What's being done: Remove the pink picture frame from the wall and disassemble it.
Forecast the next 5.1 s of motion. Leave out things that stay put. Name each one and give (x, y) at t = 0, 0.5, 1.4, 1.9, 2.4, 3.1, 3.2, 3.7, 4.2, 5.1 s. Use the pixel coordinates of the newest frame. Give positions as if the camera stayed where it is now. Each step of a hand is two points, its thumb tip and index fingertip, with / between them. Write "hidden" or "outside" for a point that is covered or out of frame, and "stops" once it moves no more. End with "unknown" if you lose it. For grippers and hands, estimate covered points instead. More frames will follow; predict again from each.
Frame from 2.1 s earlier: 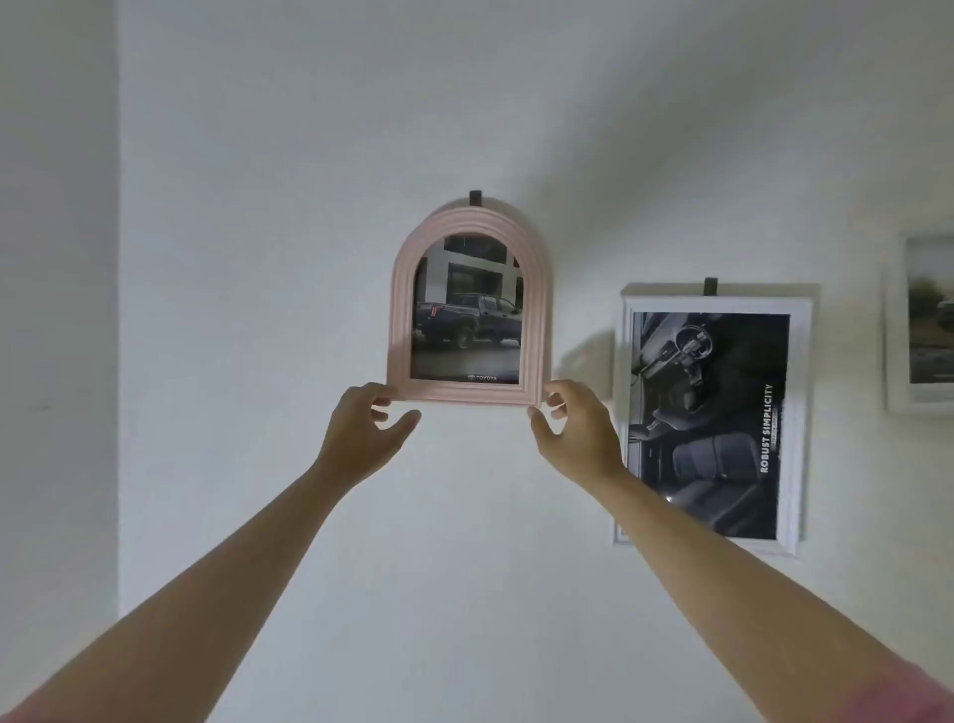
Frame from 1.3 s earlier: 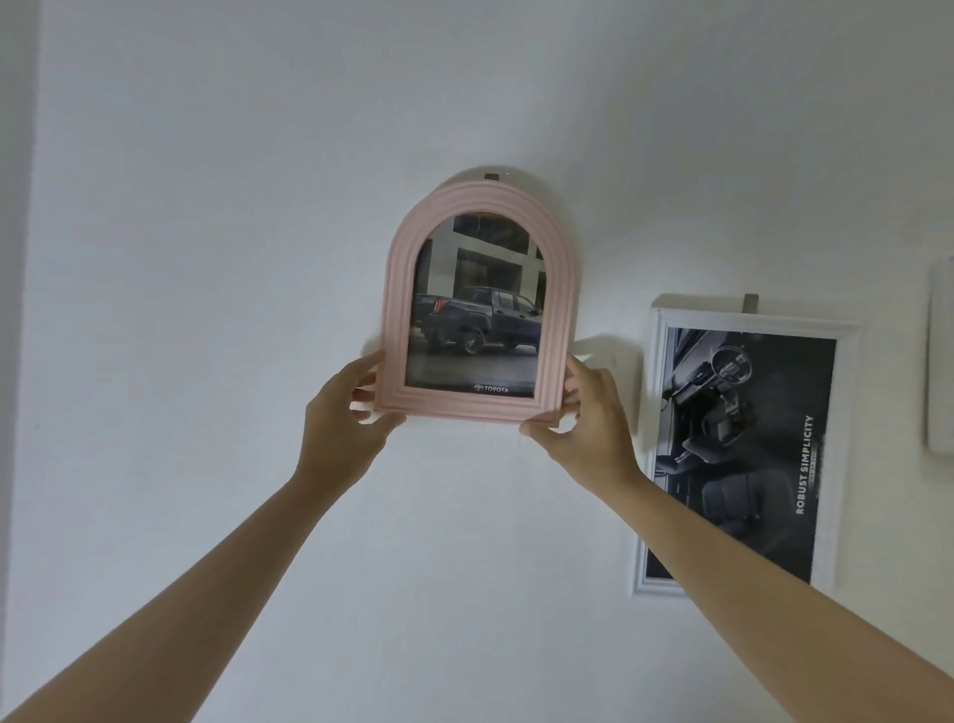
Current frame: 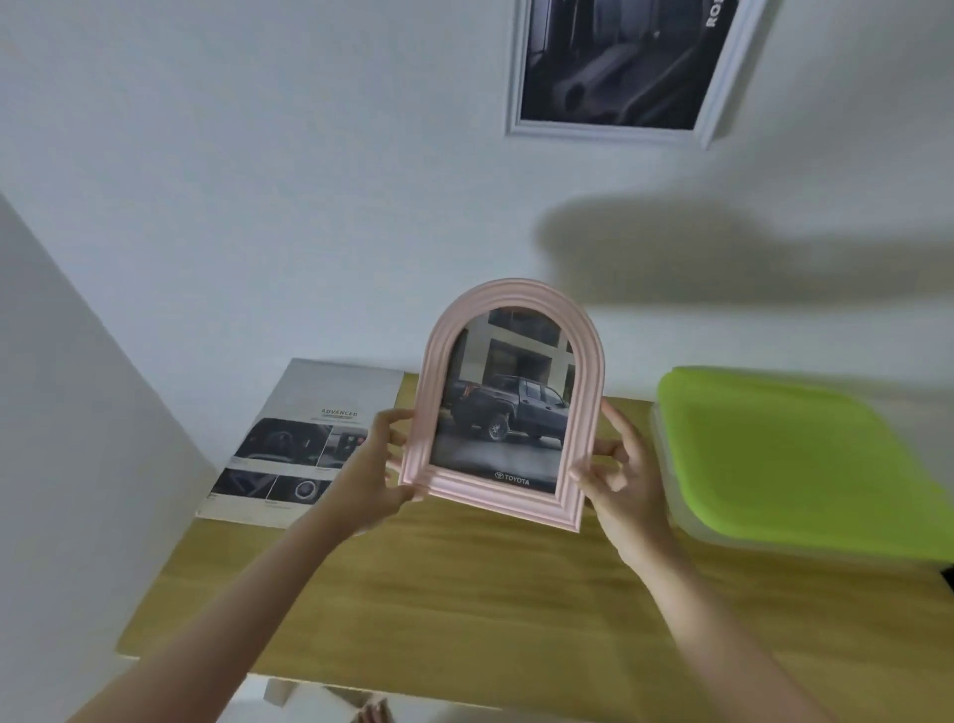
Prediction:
pink arched picture frame: (505, 405) (561, 473) (604, 507) (570, 518) (525, 551) (510, 546) (509, 545) (494, 532) stops
stained brown arched backing board: hidden hidden (548, 477) (527, 495) (499, 540) (487, 546) (487, 547) (486, 548) (488, 547) (490, 536)
arched paper with dark pickup photo and pale back: (504, 401) (541, 457) hidden hidden hidden hidden hidden hidden hidden hidden
left hand: (425, 493)/(414, 412) (508, 479)/(483, 422) (515, 439)/(513, 392) (440, 473)/(444, 432) (468, 635)/(423, 543) (457, 645)/(413, 553) (458, 640)/(414, 552) (458, 639)/(414, 551) (458, 637)/(414, 550) (456, 638)/(413, 538)
right hand: (574, 466)/(602, 401) (586, 509)/(612, 444) (579, 531)/(584, 480) (581, 535)/(599, 487) (538, 573)/(565, 532) (518, 592)/(556, 544) (517, 563)/(554, 516) (480, 479)/(489, 447) (476, 489)/(489, 451) (491, 479)/(518, 424)

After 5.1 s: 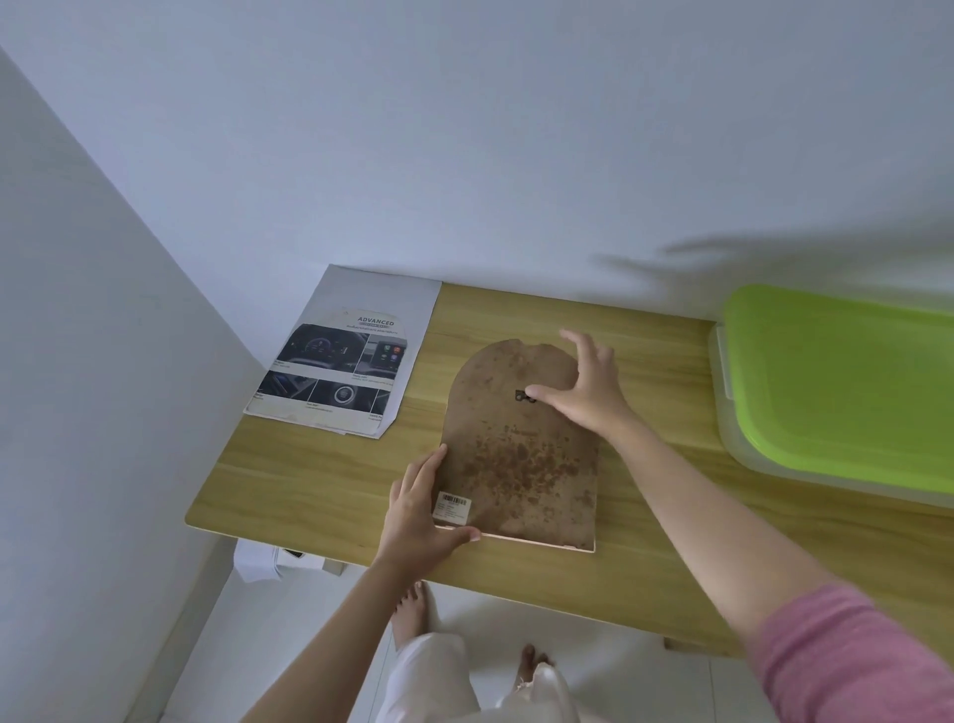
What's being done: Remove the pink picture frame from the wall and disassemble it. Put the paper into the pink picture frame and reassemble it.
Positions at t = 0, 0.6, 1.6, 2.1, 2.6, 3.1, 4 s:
stained brown arched backing board: (520, 444) (510, 439) (603, 433) (636, 462) (635, 460) (635, 451) (635, 451)
arched paper with dark pickup photo and pale back: hidden hidden (463, 423) (463, 423) (463, 423) (463, 423) (481, 436)
left hand: (484, 534)/(445, 441) (475, 526)/(433, 437) (549, 507)/(530, 434) (588, 530)/(561, 473) (578, 516)/(565, 479) (443, 464)/(408, 410) (422, 470)/(411, 413)
right hand: (525, 390)/(557, 335) (542, 536)/(580, 474) (647, 538)/(679, 479) (687, 561)/(712, 506) (683, 531)/(716, 487) (516, 405)/(530, 369) (488, 410)/(513, 357)

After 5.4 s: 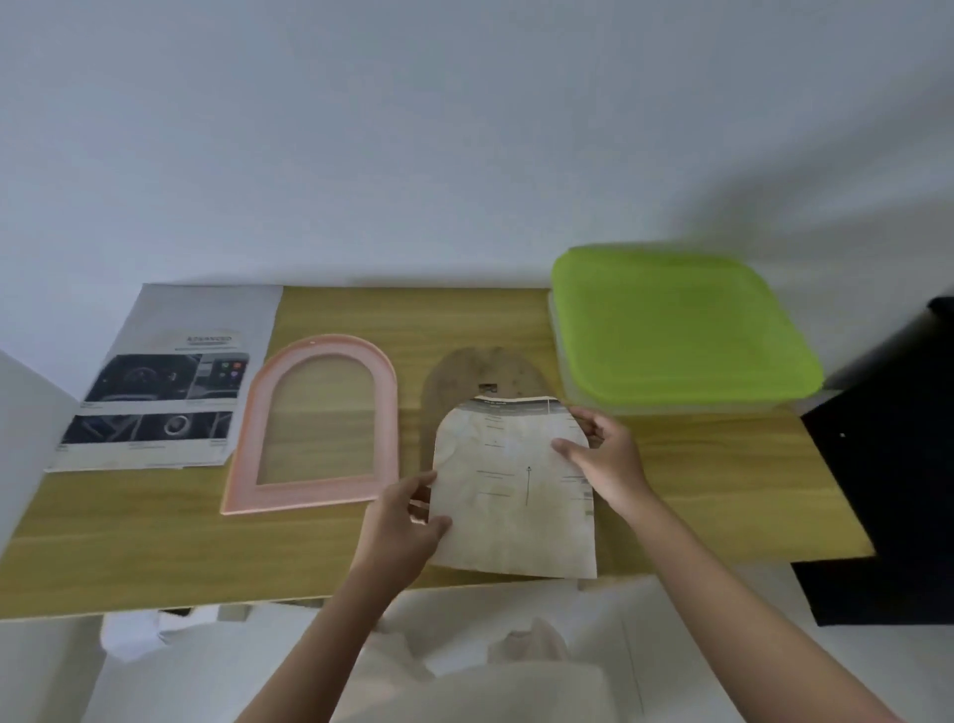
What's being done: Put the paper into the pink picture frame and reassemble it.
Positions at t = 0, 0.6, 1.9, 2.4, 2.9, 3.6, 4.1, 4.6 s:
arched paper with dark pickup photo and pale back: (513, 487) (671, 508) (648, 476) stops
arched paper with dashboard photos and silver pickup: (157, 397) (157, 397) (157, 397) (157, 397) (159, 405) (130, 388) (202, 391) (319, 426)
left hand: (446, 520)/(436, 475) (623, 546)/(596, 500) (390, 499)/(376, 462) (89, 450)/(73, 422) (99, 441)/(72, 405) (80, 442)/(61, 403) (115, 443)/(107, 407) (241, 473)/(245, 437)
right hand: (553, 446)/(564, 415) (685, 478)/(702, 439) (461, 441)/(480, 409) (194, 387)/(223, 354) (190, 365)/(220, 325) (184, 315)/(170, 298) (255, 320)/(251, 299) (363, 363)/(358, 347)

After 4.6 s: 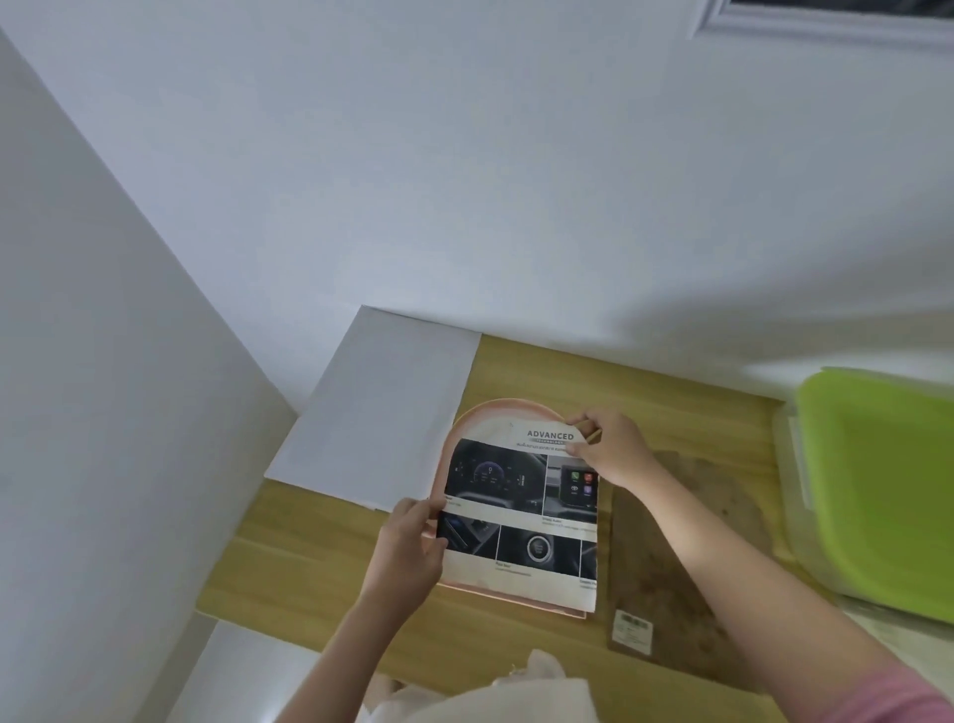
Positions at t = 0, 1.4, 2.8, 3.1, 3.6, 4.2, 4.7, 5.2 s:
pink arched picture frame: (511, 504) (511, 504) (511, 504) (511, 504) (511, 504) (507, 504) (509, 499) (540, 485)
stained brown arched backing board: (693, 566) (693, 566) (584, 516) (518, 506) (511, 504) (509, 503) (509, 497) (538, 482)
left hand: (438, 538)/(446, 499) (556, 565)/(558, 548) (514, 560)/(506, 520) (445, 555)/(437, 517) (441, 549)/(433, 515) (437, 549)/(432, 516) (435, 545)/(429, 511) (471, 525)/(480, 471)
right hand: (567, 446)/(563, 426) (687, 537)/(692, 513) (636, 546)/(668, 509) (569, 533)/(599, 496) (559, 541)/(586, 498) (558, 540)/(586, 496) (554, 540)/(587, 495) (587, 514)/(613, 482)

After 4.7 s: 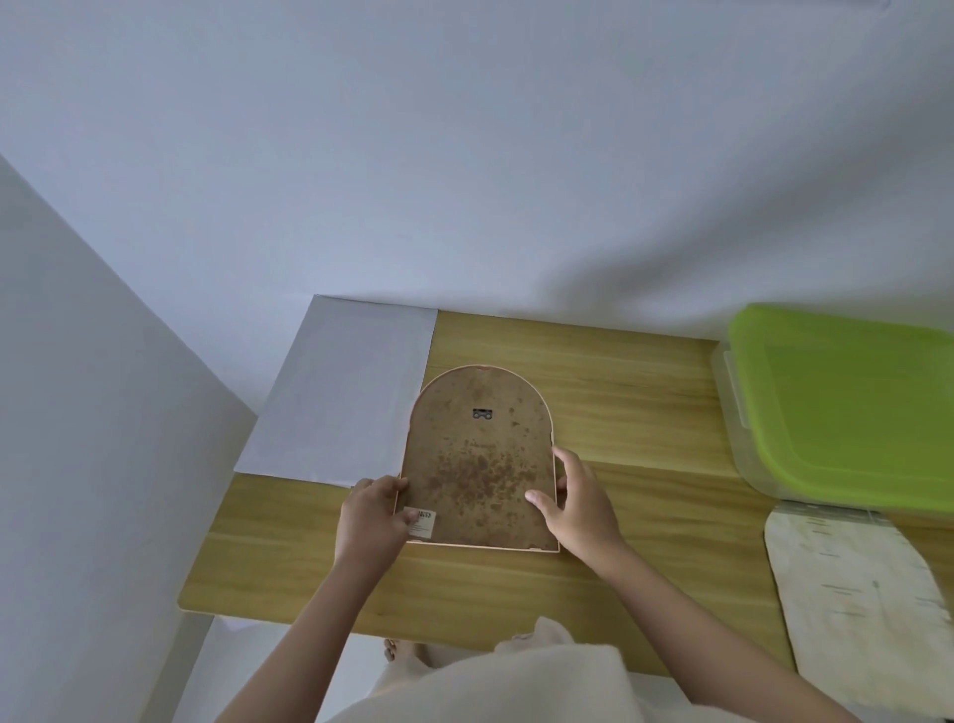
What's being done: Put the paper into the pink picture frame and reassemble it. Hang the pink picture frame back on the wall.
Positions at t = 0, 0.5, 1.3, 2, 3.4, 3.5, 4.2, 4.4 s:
pink arched picture frame: (480, 459) (506, 436) (521, 344) (442, 169) outside outside outside outside
stained brown arched backing board: (480, 459) (504, 437) hidden hidden hidden hidden hidden hidden
arched paper with dashboard photos and silver pickup: hidden hidden (521, 327) (444, 167) outside outside outside outside
left hand: (414, 512)/(405, 482) (444, 480)/(447, 430) (551, 417)/(536, 368) (334, 229)/(321, 182) outside outside outside outside
right hand: (526, 491)/(552, 446) (553, 461)/(574, 430) (580, 339)/(601, 290) (565, 178)/(587, 109) outside outside outside outside

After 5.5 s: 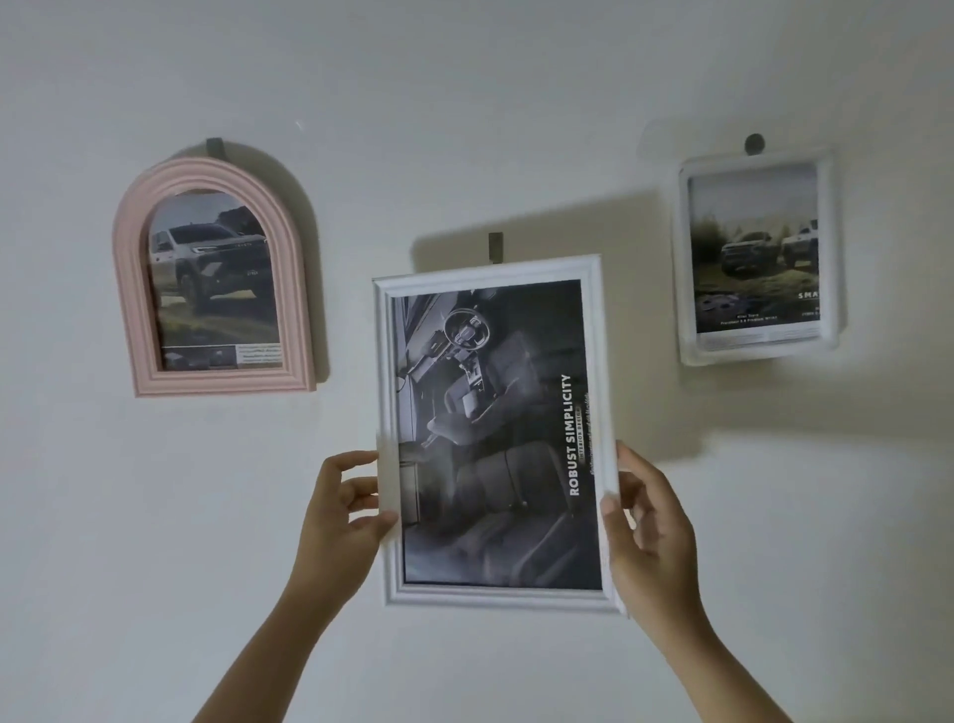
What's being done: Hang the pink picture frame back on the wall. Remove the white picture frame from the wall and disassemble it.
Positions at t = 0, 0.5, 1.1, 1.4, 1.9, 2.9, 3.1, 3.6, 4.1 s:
white rectangular picture frame with car interior photo: (496, 435) (531, 640) outside outside outside outside outside stops
brown rectangular backing board: hidden hidden (530, 693) outside outside outside outside outside outside
left hand: (392, 516)/(382, 464) (449, 647)/(441, 599) outside/(536, 646) outside outside outside outside outside outside
right hand: (600, 490)/(609, 449) (618, 698)/(643, 633) outside outside outside outside outside outside outside

